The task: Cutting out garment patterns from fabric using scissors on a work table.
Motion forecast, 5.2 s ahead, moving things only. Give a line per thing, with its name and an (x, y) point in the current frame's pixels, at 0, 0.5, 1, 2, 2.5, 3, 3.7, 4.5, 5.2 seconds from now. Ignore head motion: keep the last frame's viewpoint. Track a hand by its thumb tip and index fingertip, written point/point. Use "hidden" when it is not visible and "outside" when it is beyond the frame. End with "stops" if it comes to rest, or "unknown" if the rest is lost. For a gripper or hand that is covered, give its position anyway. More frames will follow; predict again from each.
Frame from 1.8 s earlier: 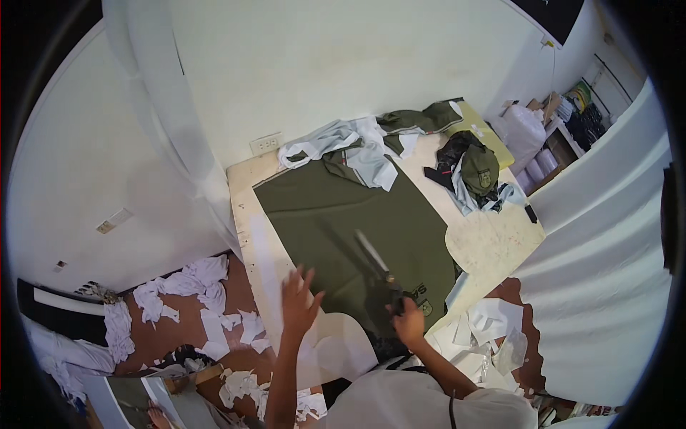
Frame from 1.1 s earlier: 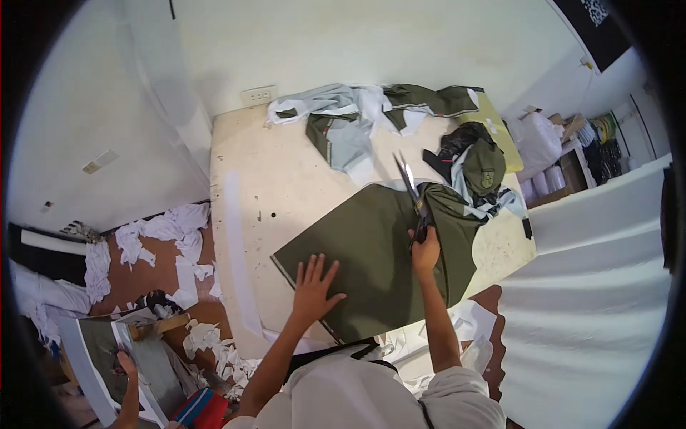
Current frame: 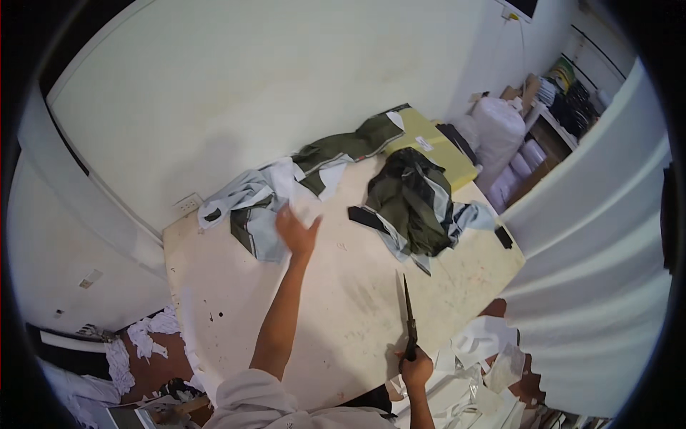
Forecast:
large black-handled scissors: (411, 320) (408, 297) (406, 303) (406, 303) (406, 303) (408, 300) (380, 398) outside outside
olive green shirt panel with white border: (253, 211) (255, 261) (272, 378) (267, 296) (259, 299) (285, 305) (273, 327) (271, 335) (274, 328)
long white fabric strip: hidden hidden hidden (221, 316) (207, 350) (233, 362) (240, 367) stops
left hand: (320, 220)/(294, 206) (311, 339)/(310, 334) outside (244, 388)/(258, 398) (260, 386)/(243, 383) (275, 402)/(253, 395) (273, 405)/(278, 408) (282, 411)/(284, 414) (282, 411)/(285, 409)
right hand: (398, 353)/(407, 358) (405, 344)/(408, 320) (349, 355)/(333, 353) (201, 231)/(188, 198) (352, 318)/(353, 298) (416, 335)/(422, 320) (388, 420)/(389, 428) outside outside

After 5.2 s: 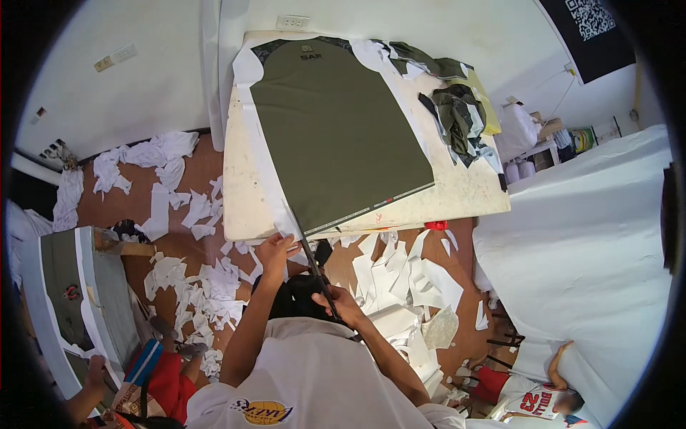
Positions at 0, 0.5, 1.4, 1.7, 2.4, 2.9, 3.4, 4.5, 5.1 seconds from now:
large black-handled scissors: (314, 266) (306, 252) (293, 212) (293, 203) (276, 161) (264, 138) (355, 172) (333, 246) (329, 232)
olive green shirt panel with white border: (332, 137) (331, 138) (332, 137) (332, 136) (333, 135) (330, 134) (332, 133) (376, 151) (374, 149)
long white fabric strip: (266, 174) (265, 175) (264, 171) (261, 170) (261, 185) (261, 192) (257, 170) hidden hidden
left hand: (290, 235)/(291, 236) (291, 241)/(293, 242) (289, 248)/(291, 244) (286, 252)/(288, 249) (285, 263)/(285, 259) (286, 266)/(286, 261) (285, 231)/(275, 210) (311, 211)/(320, 199) (312, 213)/(321, 198)
right hand: (313, 294)/(323, 302) (305, 274)/(316, 285) (285, 216)/(298, 236) (277, 201)/(295, 220) (260, 164)/(279, 185) (252, 145)/(270, 164) (372, 206)/(381, 198) (324, 277)/(327, 290) (319, 257)/(324, 275)

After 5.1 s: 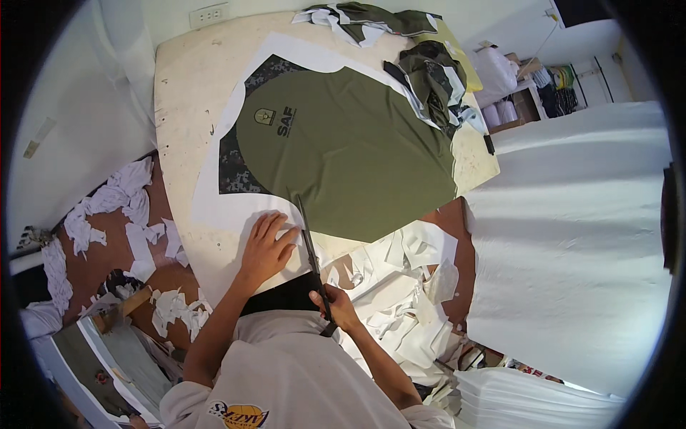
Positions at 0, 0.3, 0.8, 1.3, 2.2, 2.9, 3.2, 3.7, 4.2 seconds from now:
large black-handled scissors: (314, 263) (321, 263) (338, 253) (340, 241) (337, 218) (315, 206) (303, 199) (264, 201) (324, 177)
curved white fabric offcut: (236, 212) (239, 213) (240, 216) (241, 217) (249, 219) (250, 222) (249, 221) (250, 224) hidden
left hand: (291, 247)/(295, 230) (292, 246)/(295, 226) (290, 249)/(295, 231) (291, 251)/(294, 232) (294, 254)/(294, 234) (300, 253)/(297, 234) (300, 252)/(298, 236) (300, 255)/(299, 240) (271, 291)/(263, 279)
right hand: (310, 292)/(320, 304) (322, 295)/(336, 304) (350, 287)/(364, 290) (355, 266)/(368, 269) (359, 240)/(378, 231) (334, 219)/(354, 211) (320, 216)/(338, 205) (284, 215)/(302, 207) (345, 211)/(355, 203)

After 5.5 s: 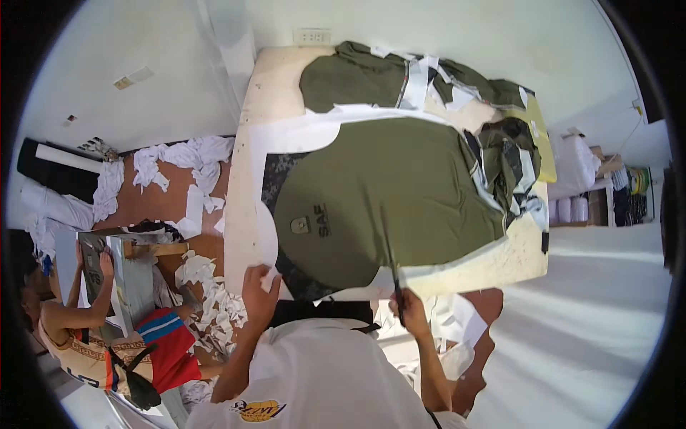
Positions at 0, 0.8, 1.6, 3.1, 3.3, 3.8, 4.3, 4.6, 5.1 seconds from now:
large black-handled scissors: (393, 268) (336, 347) (336, 341) (320, 323) (318, 321) (317, 318) (312, 309) (305, 310) (282, 314)
olive green shirt panel with white border: (381, 202) (378, 206) (377, 207) (372, 211) (372, 211) (370, 211) (369, 206) (365, 211) (363, 208)
wide white fabric offcut: (260, 220) (274, 223) (271, 220) (270, 228) (271, 228) (272, 227) (274, 225) (270, 226) (261, 225)
left hand: (278, 278)/(266, 266) (298, 292)/(301, 295) (296, 292)/(299, 291) (297, 298)/(299, 293) unknown
right hand: (386, 302)/(391, 299) (335, 380)/(340, 376) (339, 371)/(342, 371) (320, 347)/(334, 351) (318, 344)/(331, 348) (317, 343)/(328, 346) (310, 334)/(322, 338) (304, 335)/(317, 340) (269, 343)/(278, 351)

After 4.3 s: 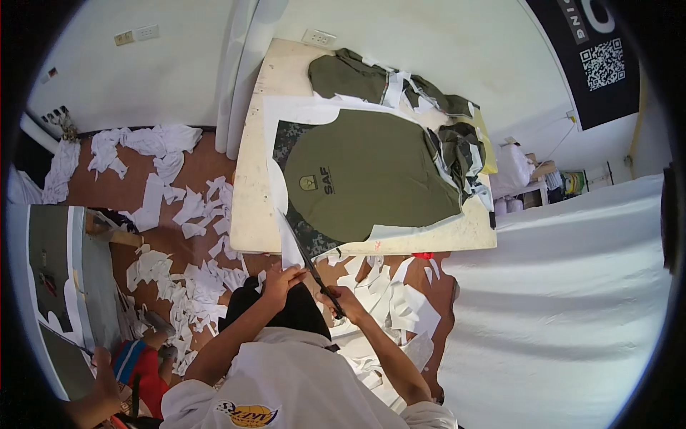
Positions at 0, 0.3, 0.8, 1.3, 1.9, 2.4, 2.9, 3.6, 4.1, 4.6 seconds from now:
large black-handled scissors: (314, 272) (309, 273) (286, 277) (277, 261) (286, 267) (290, 253) (301, 240) (312, 219) (317, 203) (296, 227)
olive green shirt panel with white border: (364, 177) (364, 179) (368, 169) (363, 167) (366, 164) (366, 164) (364, 165) (363, 163) (358, 167) (358, 161)
left hand: (297, 268)/(296, 262) (292, 272)/(290, 270) (266, 234)/(277, 211) (264, 238)/(276, 211) (264, 239)/(279, 214) (263, 241)/(276, 217) (264, 242)/(275, 219) (267, 242)/(276, 220) (268, 239)/(274, 220) (261, 203)/(268, 186)
right hand: (315, 297)/(324, 304) (311, 298)/(319, 306) (277, 308)/(282, 322) (259, 275)/(259, 291) (272, 289)/(278, 304) (281, 276)/(288, 294) (297, 264)/(310, 278) (316, 238)/(332, 247) (327, 226)/(343, 229) (294, 247)/(306, 263)

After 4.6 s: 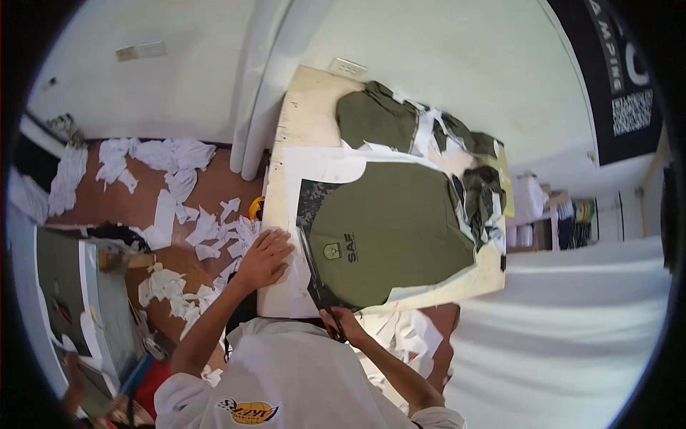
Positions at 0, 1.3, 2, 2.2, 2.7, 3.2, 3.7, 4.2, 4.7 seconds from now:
large black-handled scissors: (319, 290) (298, 239) (318, 191) (334, 213) (410, 256) (404, 259) (387, 219) (394, 139) (408, 223)
olive green shirt panel with white border: (386, 231) (392, 228) (406, 233) (406, 233) (396, 251) (389, 250) (347, 227) (355, 197) (369, 192)
olive green shirt panel with white border: (378, 120) (378, 120) (378, 120) (378, 120) (378, 120) (434, 134) stops
wide white fabric offcut: (294, 245) (282, 219) (278, 227) (250, 231) hidden hidden hidden hidden hidden
left hand: (284, 265)/(292, 248) (276, 264)/(286, 250) (267, 255)/(269, 247) (219, 221)/(206, 206) (329, 245)/(316, 230) (432, 143)/(428, 126) (286, 227)/(279, 202) (297, 136)/(292, 111) (333, 267)/(336, 243)
right hand: (318, 311)/(328, 323) (289, 247)/(292, 268) (303, 206)/(304, 226) (311, 237)/(321, 250) (393, 273)/(398, 280) (393, 288)/(407, 281) (393, 245)/(402, 237) (398, 168)/(402, 158) (412, 250)/(417, 240)

